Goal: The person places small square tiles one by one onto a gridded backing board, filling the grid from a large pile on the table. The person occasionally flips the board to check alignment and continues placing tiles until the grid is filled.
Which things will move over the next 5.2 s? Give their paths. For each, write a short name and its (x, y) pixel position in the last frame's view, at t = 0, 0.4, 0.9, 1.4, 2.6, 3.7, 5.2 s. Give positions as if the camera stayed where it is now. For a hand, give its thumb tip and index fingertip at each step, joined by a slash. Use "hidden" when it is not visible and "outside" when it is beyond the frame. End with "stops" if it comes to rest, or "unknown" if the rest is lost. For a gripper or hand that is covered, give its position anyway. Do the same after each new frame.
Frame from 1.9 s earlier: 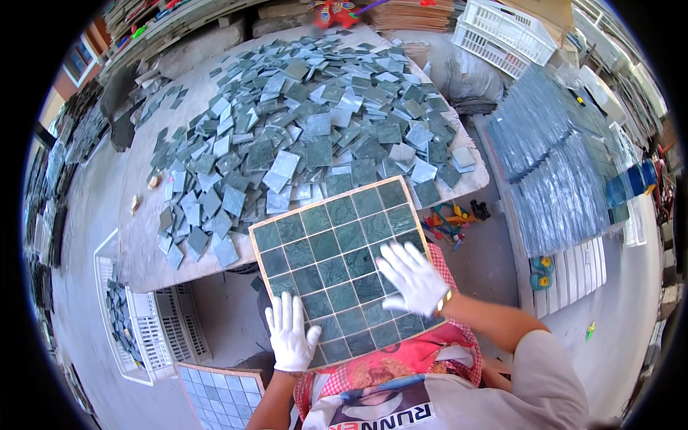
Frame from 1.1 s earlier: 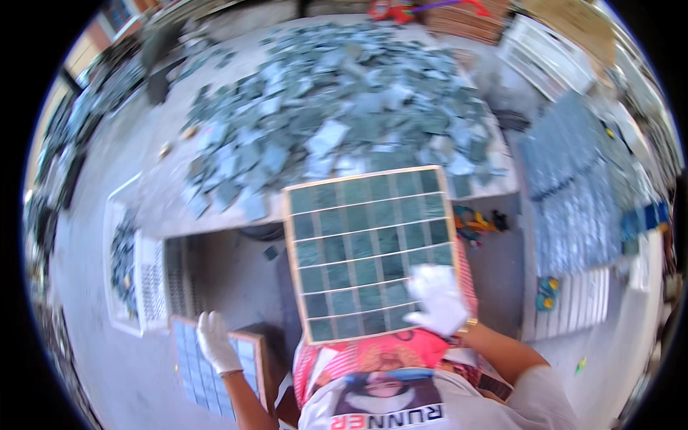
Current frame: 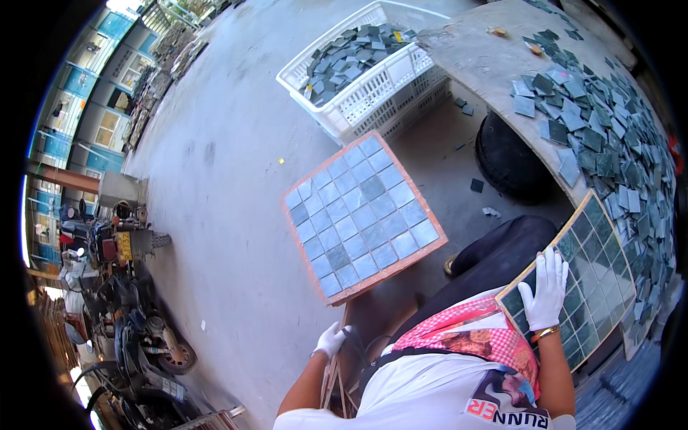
yellow gridded tile tray: (575, 285) (574, 281) (575, 283) (575, 280) (608, 309) hidden (571, 315)
flat orange backing board: (332, 371) (332, 371) (331, 363) (314, 363) hidden (577, 302) (508, 370)
left hand: (350, 328)/(338, 322) (322, 339)/(319, 339) (336, 363)/(332, 375) (307, 364)/(303, 364) (590, 375)/(614, 357) (514, 261)/(491, 247) (535, 238)/(552, 236)
right hand: (522, 284)/(542, 254) (527, 283)/(543, 254) (537, 283)/(549, 254) (529, 285)/(544, 257) (614, 403)/(631, 345) (582, 337)/(572, 347) (586, 342)/(597, 332)

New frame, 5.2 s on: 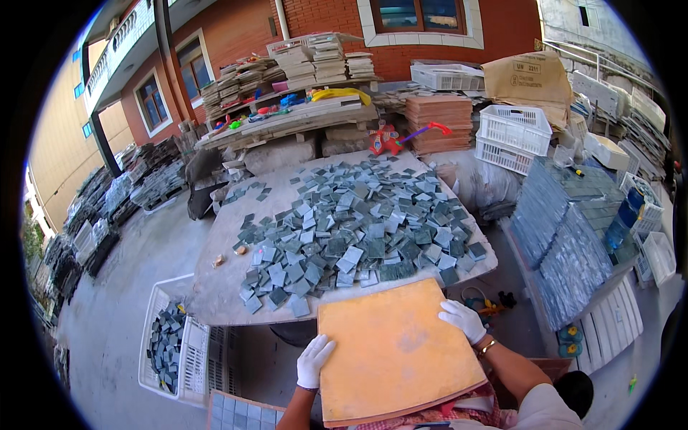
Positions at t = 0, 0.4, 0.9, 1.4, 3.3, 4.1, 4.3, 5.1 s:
yellow gridded tile tray: (396, 349) (386, 335) (387, 337) (390, 336) (359, 239) (362, 225) stops
flat orange backing board: (406, 414) hidden hidden hidden (386, 337) stops
left hand: (327, 356)/(332, 343) (313, 334)/(309, 312) (344, 367)/(322, 347) (342, 334)/(331, 313) (302, 271)/(286, 260) (371, 316)/(362, 291) (360, 320)/(354, 297) (371, 406)/(352, 379)
right hand: (445, 326)/(440, 315) (442, 292)/(441, 272) (435, 342)/(443, 314) (419, 292)/(428, 272) (420, 241)/(429, 220) (370, 321)/(382, 289) (364, 346)/(363, 310) (411, 397)/(403, 363)

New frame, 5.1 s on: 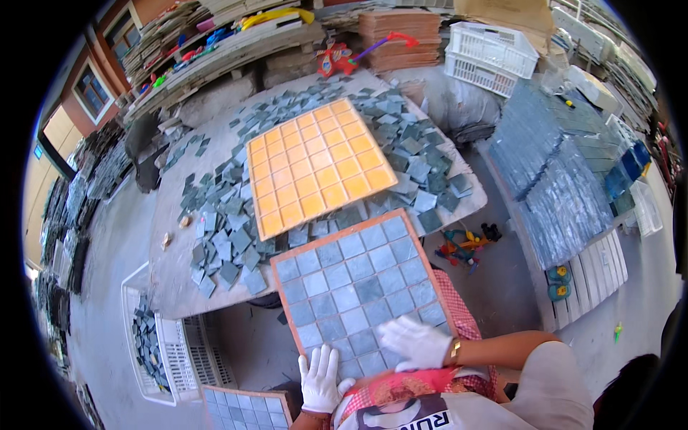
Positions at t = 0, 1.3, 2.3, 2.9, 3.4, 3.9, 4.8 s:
flat orange backing board: (360, 298) (359, 305) (355, 312) (312, 347) outside outside (233, 426)
six-by-six set of green-grey tiles: (360, 298) (359, 305) (355, 313) (311, 347) outside outside (232, 426)
left hand: (358, 382)/(331, 353) (329, 335)/(295, 315) (321, 358)/(313, 357) (301, 395)/(304, 387) outside outside outside
right hand: (399, 367)/(385, 329) (415, 308)/(421, 271) (438, 324)/(443, 309) (432, 317)/(444, 320) (267, 396)/(279, 387) (273, 401)/(279, 391) (298, 404)/(268, 385)

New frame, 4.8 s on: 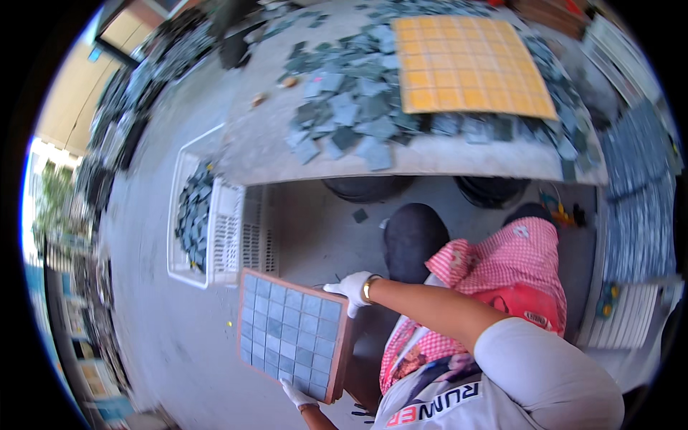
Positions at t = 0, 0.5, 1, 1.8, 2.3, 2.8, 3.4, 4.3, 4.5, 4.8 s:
yellow gridded tile tray: (471, 64) (471, 64) (469, 67) (475, 72) (486, 236) (489, 219) (483, 216) (487, 229) stops
flat orange backing board: (291, 334) (305, 332) (300, 328) stops
bunch of loose square tiles: hidden hidden hidden hidden hidden hidden (513, 113) (502, 116) (502, 118) (496, 125)
left hand: (280, 379)/(290, 372) (290, 384)/(305, 382) (299, 378)/(301, 376) (310, 268)/(330, 246) (416, 276)/(418, 270) (420, 267)/(418, 267) (408, 265)/(401, 266) (484, 84)/(471, 72) (493, 94)/(485, 91) (491, 111)/(483, 106)
right hand: (356, 316)/(327, 285) (468, 127)/(457, 121) (504, 74)/(483, 80) (517, 112)/(508, 110) (521, 301)/(505, 296) (528, 334)/(511, 332) (548, 149)/(559, 133) (545, 102)/(557, 105) (533, 102)/(542, 104) (500, 113)/(510, 108)

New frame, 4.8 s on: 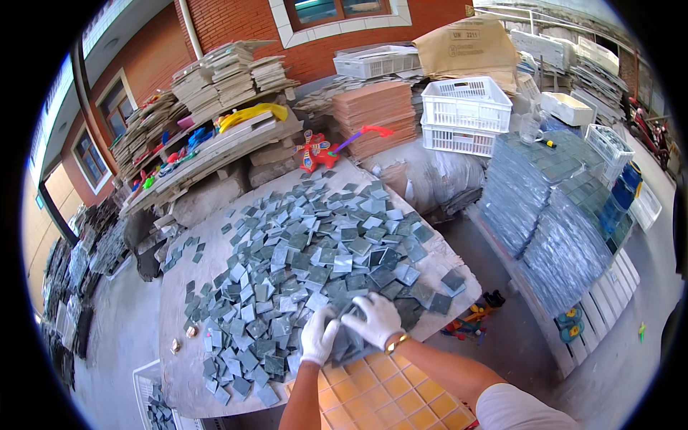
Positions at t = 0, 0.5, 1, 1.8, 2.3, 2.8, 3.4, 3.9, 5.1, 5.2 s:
bunch of loose square tiles: (349, 328) (359, 367) (359, 382) stops
small green square tile: hidden hidden hidden (419, 426) (423, 427) outside (433, 415) (453, 416) (446, 426) (446, 426)
small green square tile: hidden hidden hidden (394, 428) (393, 427) (395, 427) (393, 424) outside outside outside
small green square tile: hidden hidden hidden (400, 420) (400, 420) (400, 420) (400, 420) (400, 420) (412, 411) (414, 410)
left hand: (337, 322)/(333, 317) (340, 360)/(324, 341) outside/(369, 403) outside outside/(383, 428) outside/(383, 419) outside/(379, 419) outside outside outside
right hand: (344, 321)/(357, 303) (353, 351)/(350, 327) outside/(366, 414) outside/(422, 414) (441, 405)/(434, 398) outside/(418, 426) (443, 422)/(430, 404) (461, 421)/(453, 409) (423, 404)/(416, 392) (425, 400)/(418, 391)

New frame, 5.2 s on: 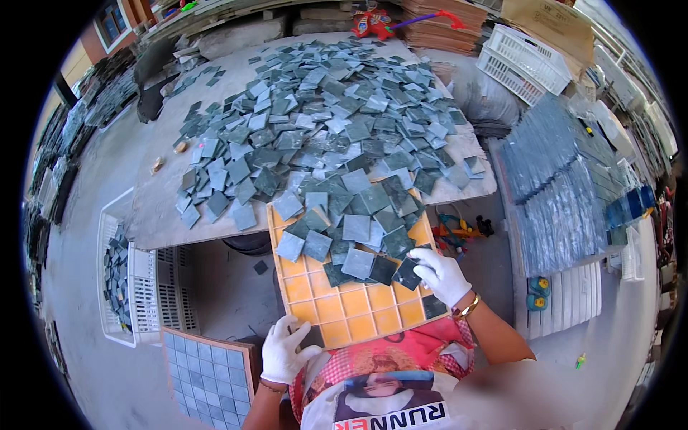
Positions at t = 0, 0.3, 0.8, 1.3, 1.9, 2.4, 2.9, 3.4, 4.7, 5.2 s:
small green square tile: (407, 273) (413, 267) (405, 239) (420, 275) (408, 314) (411, 313) (411, 313) (411, 313) (411, 313) hidden
small green square tile: hidden hidden hidden hidden hidden (376, 198) (378, 196) (384, 319) stops
small green square tile: hidden hidden hidden hidden hidden hidden (334, 193) (353, 321) (363, 328) (363, 328)
small green square tile: hidden hidden hidden hidden hidden hidden hidden (396, 249) (424, 272) (383, 298)
left hand: (318, 348)/(307, 327) (324, 315)/(319, 298) (352, 279)/(347, 248) (386, 238)/(376, 220) (331, 349)/(325, 326) (335, 343)/(333, 322) (346, 213)/(327, 191) (359, 330)/(355, 300) (371, 276)/(362, 255) (356, 322)/(349, 295)
right hand: (414, 272)/(409, 259) (424, 261)/(416, 248) (396, 252)/(411, 223) (416, 295)/(418, 265) (411, 327)/(406, 308) (392, 284)/(391, 264) (373, 213)/(386, 185) (392, 329)/(388, 308) (421, 289)/(425, 261) (389, 310)/(383, 287)

